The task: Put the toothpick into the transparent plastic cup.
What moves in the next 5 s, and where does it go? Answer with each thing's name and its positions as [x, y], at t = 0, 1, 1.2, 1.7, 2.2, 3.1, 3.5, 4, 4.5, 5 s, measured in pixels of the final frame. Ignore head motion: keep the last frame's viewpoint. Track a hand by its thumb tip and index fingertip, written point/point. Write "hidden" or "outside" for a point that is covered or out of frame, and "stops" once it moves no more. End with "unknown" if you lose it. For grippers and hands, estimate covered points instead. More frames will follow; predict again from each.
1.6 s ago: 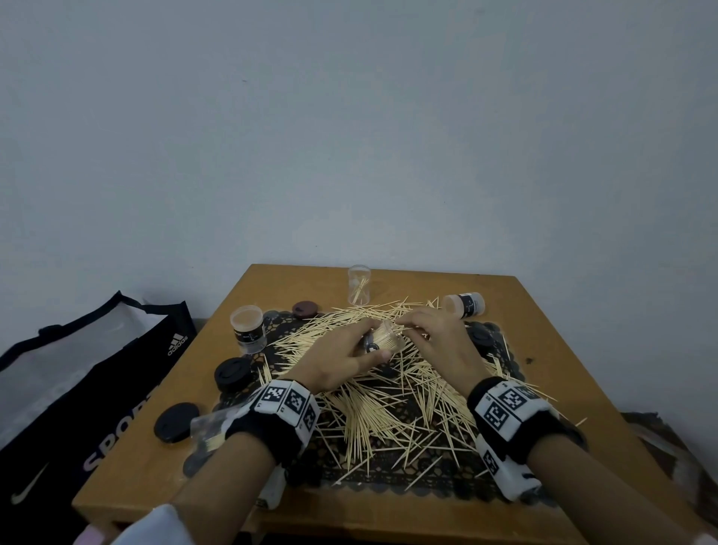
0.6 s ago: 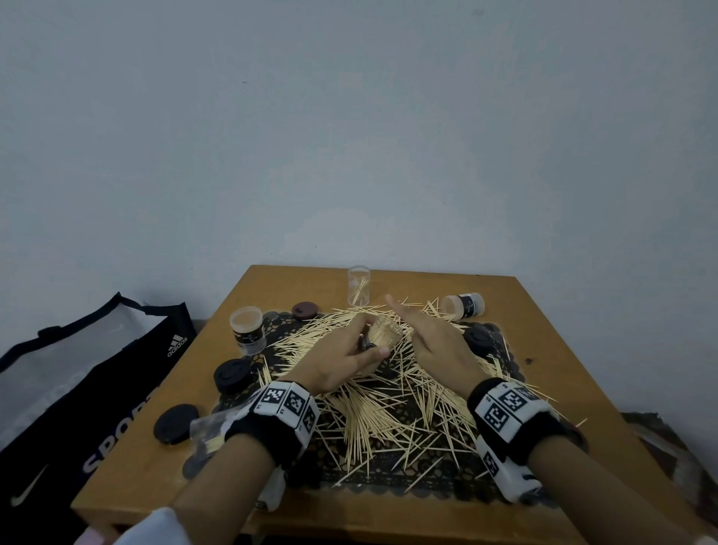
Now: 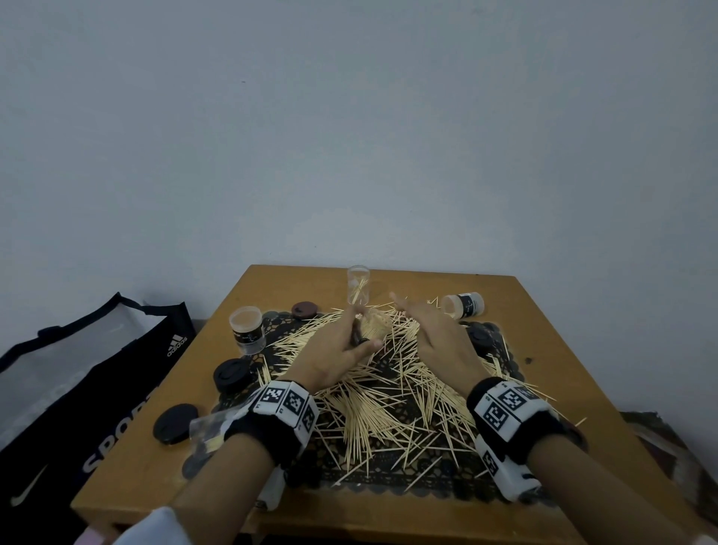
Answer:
clear jar full of toothpicks: [370, 329] [368, 324] [364, 325] [373, 337] [384, 349] [385, 353] [384, 355] [379, 343] [377, 334] [376, 335]
left hand: [384, 339]/[371, 313] [382, 339]/[369, 301] [375, 341]/[364, 301] [379, 353]/[375, 317] [392, 363]/[388, 329] [393, 366]/[392, 330] [393, 371]/[392, 335] [390, 354]/[383, 326] [387, 346]/[381, 323] [387, 346]/[379, 321]
right hand: [422, 331]/[392, 295] [404, 359]/[402, 362] [402, 341]/[402, 346] [402, 327]/[397, 328] [397, 336]/[394, 334] [409, 334]/[393, 322] [420, 341]/[379, 311] stops

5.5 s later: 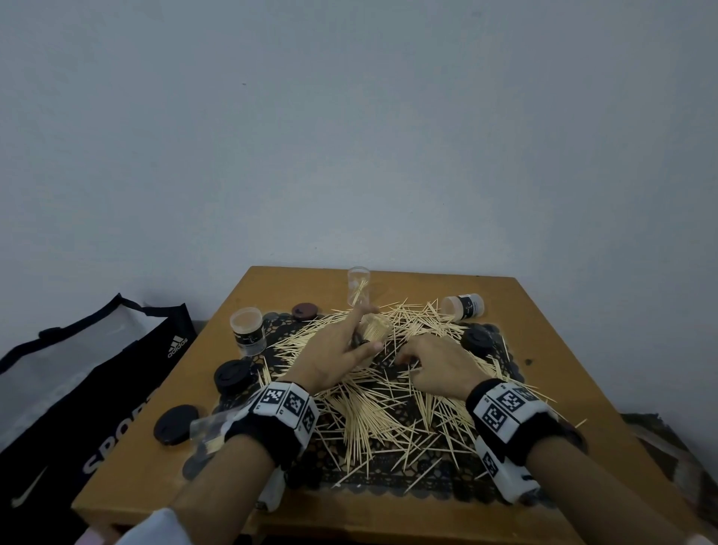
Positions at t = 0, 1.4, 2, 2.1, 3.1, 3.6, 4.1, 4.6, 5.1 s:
clear jar full of toothpicks: [371, 330] [378, 347] [378, 349] [378, 349] [380, 346] [376, 332] stops
left hand: [383, 342]/[378, 310] [385, 365]/[382, 327] [388, 364]/[382, 330] [388, 365]/[383, 330] [392, 359]/[386, 325] [387, 345]/[377, 317] [387, 346]/[376, 319] [388, 348]/[373, 321] [386, 348]/[367, 319]
right hand: [412, 371]/[393, 360] [398, 333]/[392, 333] [403, 337]/[393, 339] [401, 338]/[392, 339] [403, 330]/[392, 315] [412, 333]/[391, 293] [413, 337]/[383, 310] [413, 338]/[380, 308] [429, 358]/[421, 341]

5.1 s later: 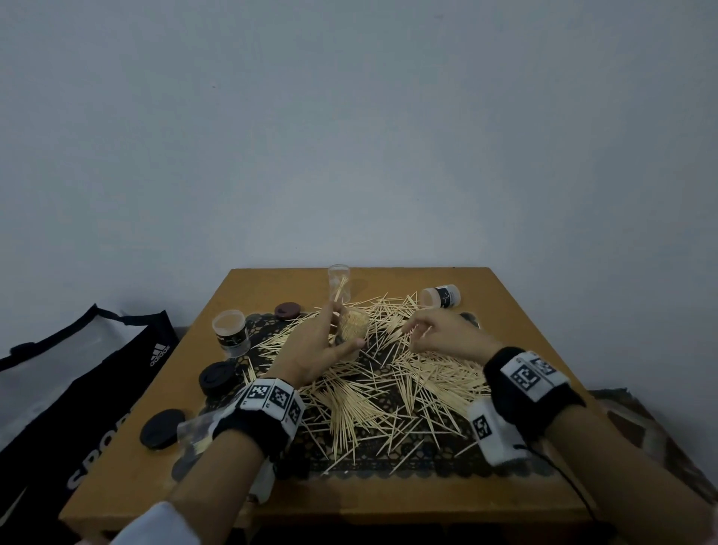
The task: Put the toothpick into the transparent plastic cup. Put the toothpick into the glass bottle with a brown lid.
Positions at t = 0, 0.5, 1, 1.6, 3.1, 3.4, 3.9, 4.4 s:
clear jar full of toothpicks: [352, 326] [353, 332] [354, 334] [349, 331] [506, 331] hidden hidden hidden
round brown lid: hidden [535, 415] [530, 406] [362, 314] hidden hidden hidden [517, 308]
clear plastic cup with black label: [440, 297] [440, 297] [440, 297] [440, 297] [440, 297] [434, 298] [415, 285] [345, 325]
left hand: [367, 340]/[348, 314] [367, 349]/[350, 321] [366, 350]/[350, 321] [366, 344]/[356, 315] [355, 330]/[352, 317] [355, 329]/[352, 318] [353, 334]/[353, 317] [360, 338]/[346, 310]
right hand: [408, 347]/[400, 331] [489, 390]/[494, 366] [515, 412]/[495, 383] [362, 331]/[348, 305] [490, 326]/[496, 305] [430, 300]/[429, 288] [427, 287]/[424, 289] [381, 323]/[366, 311]

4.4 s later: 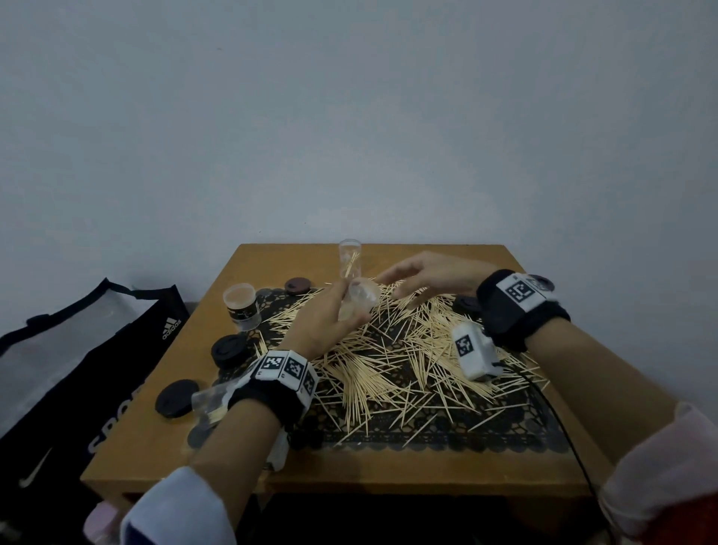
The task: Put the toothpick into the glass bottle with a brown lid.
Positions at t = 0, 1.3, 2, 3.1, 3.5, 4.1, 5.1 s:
bunch of toothpicks: hidden hidden [398, 299] [382, 294] [370, 289] [368, 292] [364, 291]
left hand: [372, 313]/[358, 285] [356, 319]/[362, 287] [359, 320]/[361, 287] [361, 316]/[353, 284] [367, 320]/[360, 286] [369, 317]/[353, 285] [370, 313]/[354, 281]
right hand: [394, 298]/[379, 286] [421, 330]/[424, 315] [408, 304]/[422, 309] [388, 306]/[395, 309] [383, 305]/[384, 298] [377, 305]/[375, 296] [377, 285]/[369, 280]

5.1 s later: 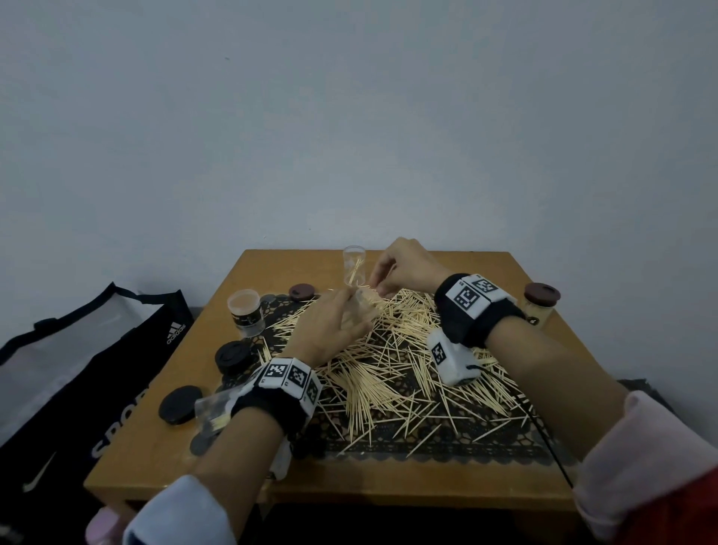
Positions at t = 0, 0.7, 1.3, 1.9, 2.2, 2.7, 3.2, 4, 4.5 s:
clear plastic cup with black label: [361, 309] [364, 299] [362, 308] [360, 307] [360, 309] [360, 308] [361, 309] [359, 310] [348, 300]
bunch of toothpicks: hidden hidden hidden hidden hidden hidden hidden [390, 313] [386, 296]
left hand: [374, 321]/[358, 287] [368, 325]/[351, 275] [367, 328]/[359, 290] [367, 325]/[356, 288] [366, 324]/[354, 289] [367, 325]/[354, 290] [366, 326]/[354, 292] [366, 327]/[353, 292] [354, 313]/[339, 286]
right hand: [381, 292]/[373, 287] [386, 310]/[377, 283] [381, 317]/[370, 292] [380, 285]/[379, 278] [400, 343]/[407, 306] [405, 351]/[394, 317] [406, 348]/[399, 321] [399, 321]/[400, 317] [403, 304]/[399, 295]

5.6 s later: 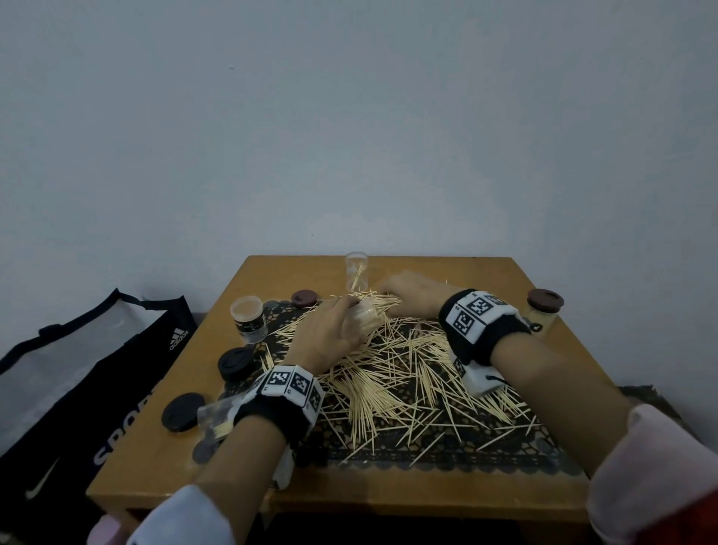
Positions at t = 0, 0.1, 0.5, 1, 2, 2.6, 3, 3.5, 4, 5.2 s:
right hand: [385, 312]/[379, 305] [380, 314]/[377, 307] [396, 318]/[383, 302] [388, 317]/[376, 304] [391, 315]/[375, 296] [387, 306]/[375, 302] [399, 305]/[381, 295] [383, 301]/[381, 291] [383, 299]/[379, 284] [371, 302]/[365, 293]

